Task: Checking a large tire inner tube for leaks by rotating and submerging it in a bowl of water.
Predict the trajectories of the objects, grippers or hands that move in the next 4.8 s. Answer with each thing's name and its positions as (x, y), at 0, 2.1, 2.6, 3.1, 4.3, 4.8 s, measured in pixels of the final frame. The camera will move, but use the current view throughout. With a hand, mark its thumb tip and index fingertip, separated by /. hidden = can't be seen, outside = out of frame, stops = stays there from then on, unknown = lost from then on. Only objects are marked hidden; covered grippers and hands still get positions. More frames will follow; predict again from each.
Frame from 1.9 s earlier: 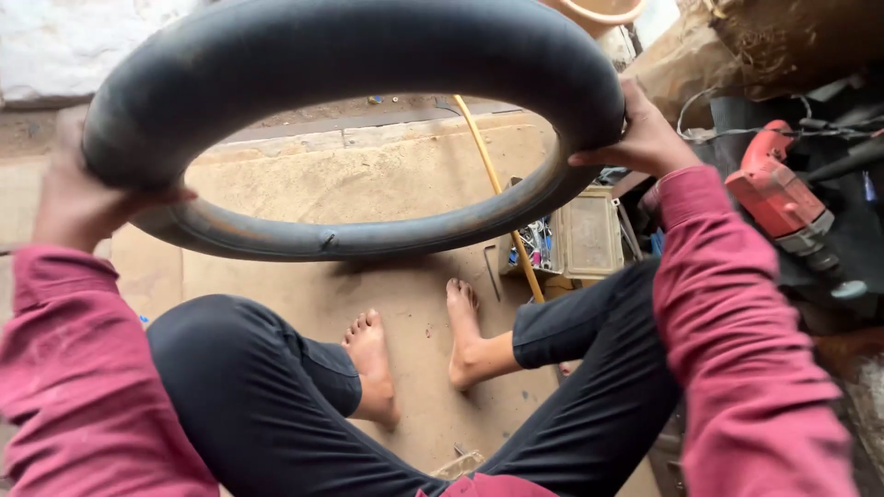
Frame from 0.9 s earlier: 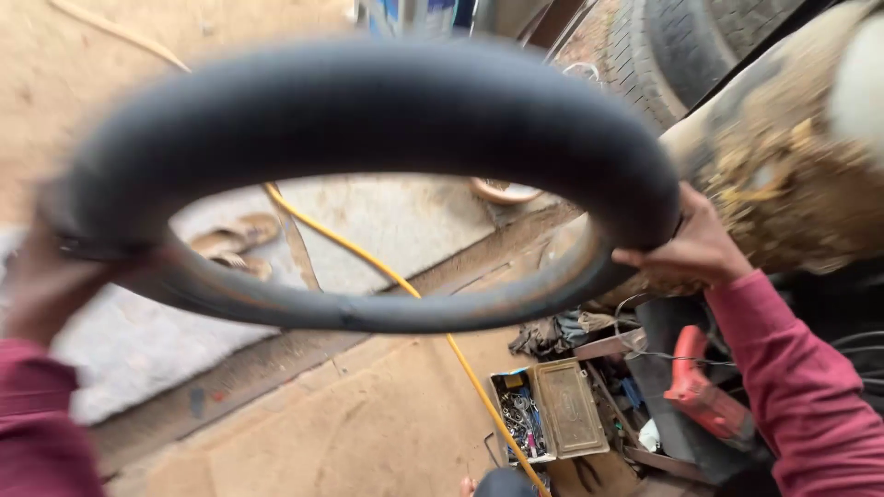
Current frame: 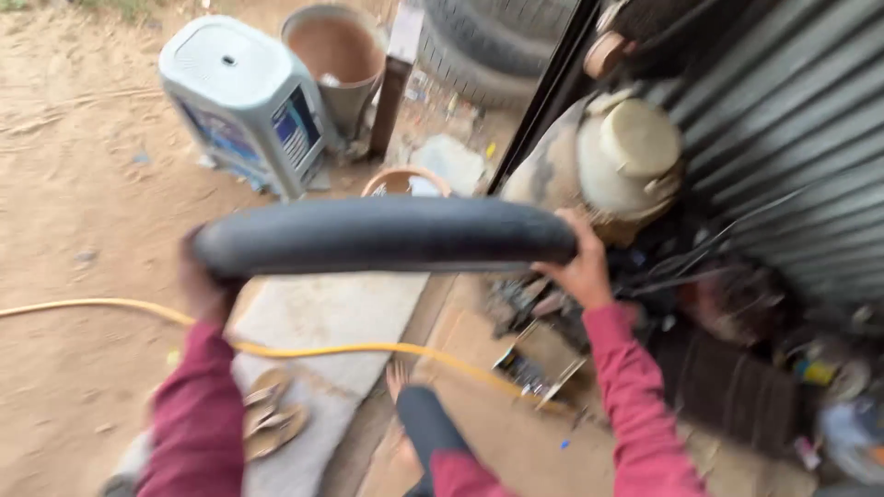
black rubber tire inner tube: (384, 235) (473, 154) (463, 164) (463, 177) (471, 174) (471, 177)
right hand: (531, 269)/(556, 218) (495, 189)/(515, 179) (495, 211)/(531, 216) (492, 207)/(526, 222) (497, 203)/(529, 209) (496, 203)/(528, 202)

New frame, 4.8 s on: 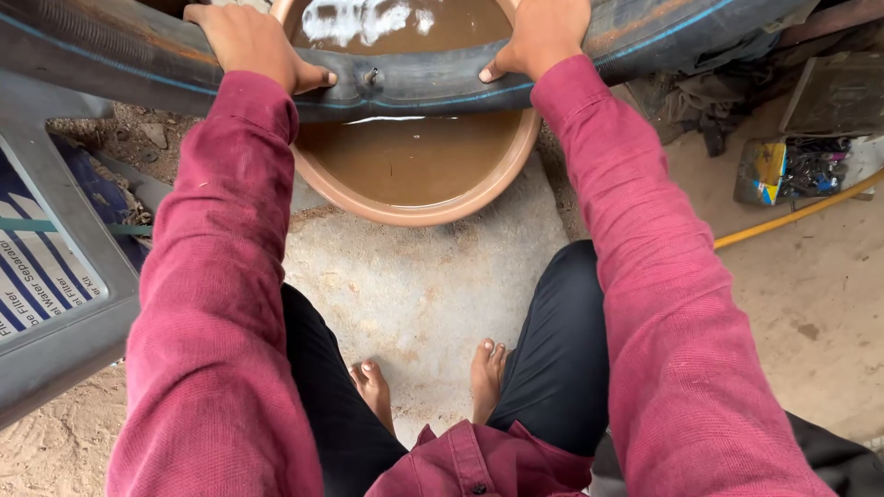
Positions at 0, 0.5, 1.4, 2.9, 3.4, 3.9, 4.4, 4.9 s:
black rubber tire inner tube: (407, 84) (409, 88) (392, 104) (391, 101) (385, 95) (353, 97) (390, 128) (382, 113)
right hand: (486, 82)/(529, 28) (480, 81)/(518, 33) (469, 72)/(490, 27) (460, 92)/(494, 51) (457, 74)/(508, 31) (481, 100)/(519, 37) (446, 138)/(479, 79) (436, 124)/(468, 66)

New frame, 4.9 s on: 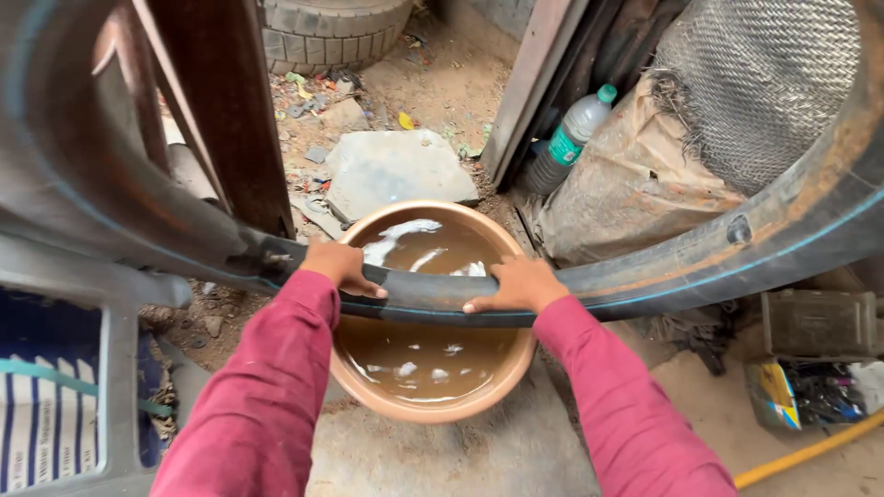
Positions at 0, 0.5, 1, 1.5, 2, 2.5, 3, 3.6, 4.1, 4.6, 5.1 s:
black rubber tire inner tube: (428, 297) (438, 294) (430, 292) (430, 309) (431, 324) (428, 321) (427, 324) (428, 326) (424, 324) (452, 298) (410, 344)
left hand: (379, 307)/(353, 261) (385, 294)/(331, 250) (375, 298)/(333, 267) (374, 306)/(345, 282) (381, 325)/(345, 276) (379, 327)/(339, 279) (378, 330)/(336, 285) (372, 330)/(336, 276) (374, 330)/(332, 282) (365, 319)/(309, 278) (303, 317)/(246, 274)
right hand: (469, 312)/(499, 274) (493, 297)/(535, 275) (483, 298)/(525, 276) (474, 316)/(522, 284) (475, 327)/(516, 296) (474, 324)/(518, 284) (478, 322)/(526, 262) (477, 326)/(528, 264) (478, 328)/(520, 272) (577, 337)/(570, 271) (521, 380)/(495, 320)

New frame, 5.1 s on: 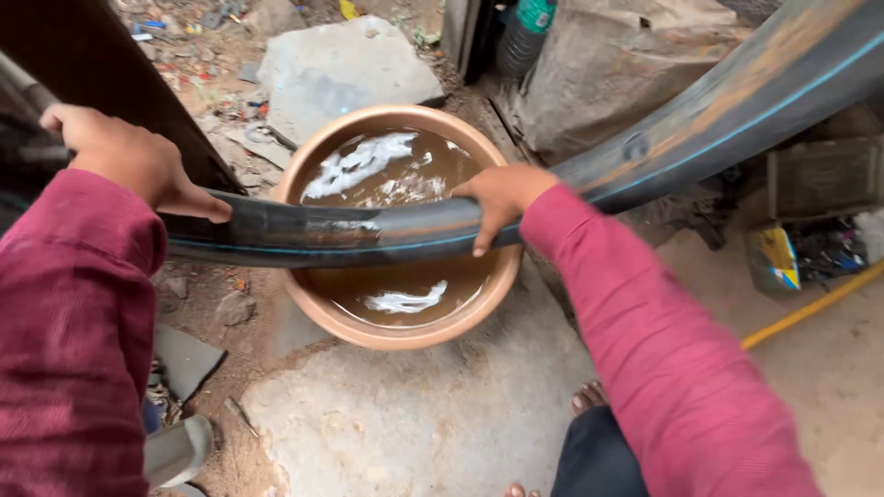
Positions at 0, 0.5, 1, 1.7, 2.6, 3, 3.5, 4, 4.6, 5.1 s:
black rubber tire inner tube: (366, 235) (418, 213) (404, 229) (371, 211) (372, 229) (379, 223) (391, 220) (396, 220) (403, 224) (404, 226)
left hand: (236, 221)/(153, 181) (360, 240)/(291, 208) (330, 254)/(263, 229) (300, 229)/(240, 206) (289, 234)/(240, 198) (318, 231)/(263, 189) (331, 228)/(267, 179) (338, 229)/(276, 183) (342, 235)/(282, 194) (341, 238)/(285, 197)
right hand: (493, 254)/(461, 195) (474, 238)/(448, 176) (489, 217)/(515, 183) (439, 210)/(479, 183) (438, 220)/(479, 170) (454, 208)/(493, 150) (457, 207)/(496, 153) (459, 212)/(498, 163) (465, 213)/(502, 159) (465, 217)/(506, 164)

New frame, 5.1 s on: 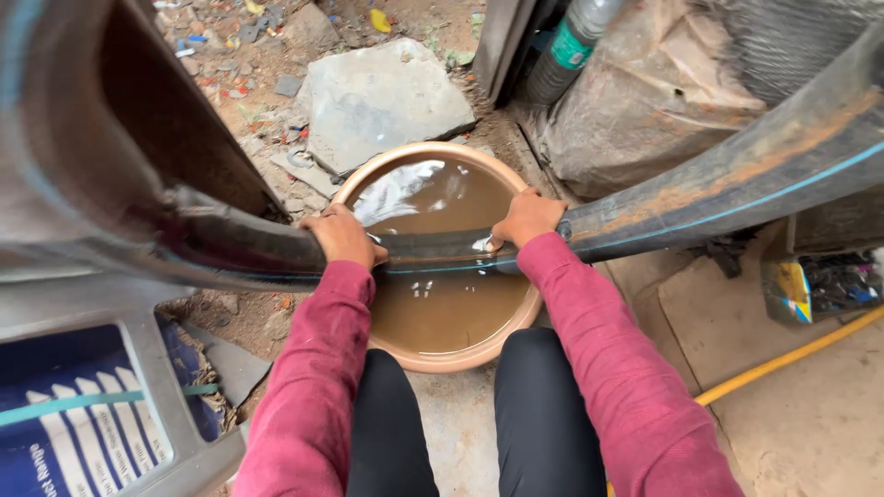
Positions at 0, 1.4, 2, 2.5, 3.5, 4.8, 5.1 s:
black rubber tire inner tube: (435, 253) (415, 243) (410, 239) (446, 234) (453, 240) (442, 244) (446, 240)
left hand: (376, 259)/(329, 218) (294, 270)/(216, 240) (237, 231)/(170, 191) (380, 246)/(326, 230) (399, 254)/(337, 218) (387, 247)/(333, 205) (391, 247)/(337, 207)
right hand: (493, 249)/(536, 200) (532, 255)/(528, 193) (511, 229)/(539, 195) (522, 239)/(565, 212) (512, 243)/(562, 176) (515, 223)/(536, 188) (516, 223)/(541, 182)

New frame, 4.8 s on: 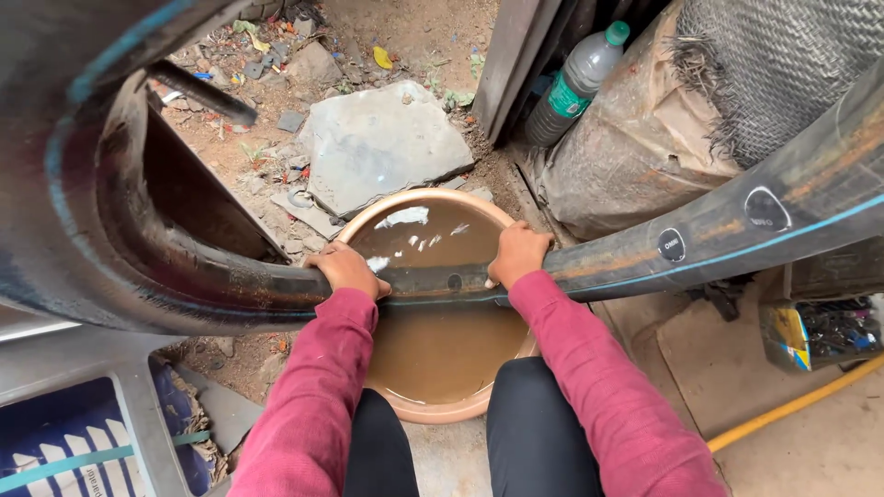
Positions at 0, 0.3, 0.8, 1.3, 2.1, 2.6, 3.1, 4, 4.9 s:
black rubber tire inner tube: (435, 287) (439, 284) (439, 287) (430, 293) (444, 290) (400, 291) (422, 304) (412, 297) (415, 308)
left hand: (383, 292)/(333, 254) (387, 291)/(336, 255) (387, 297)/(333, 258) (373, 300)/(322, 257) (346, 316)/(279, 299) (274, 287)/(207, 240) (343, 323)/(278, 315) (350, 313)/(293, 296) (358, 326)/(307, 304)
right hand: (504, 266)/(522, 233) (505, 266)/(526, 228) (501, 278)/(525, 232) (495, 291)/(514, 250) (587, 292)/(560, 240) (499, 303)/(491, 259) (494, 298)/(528, 262) (482, 301)/(511, 269) (475, 307)/(501, 267)

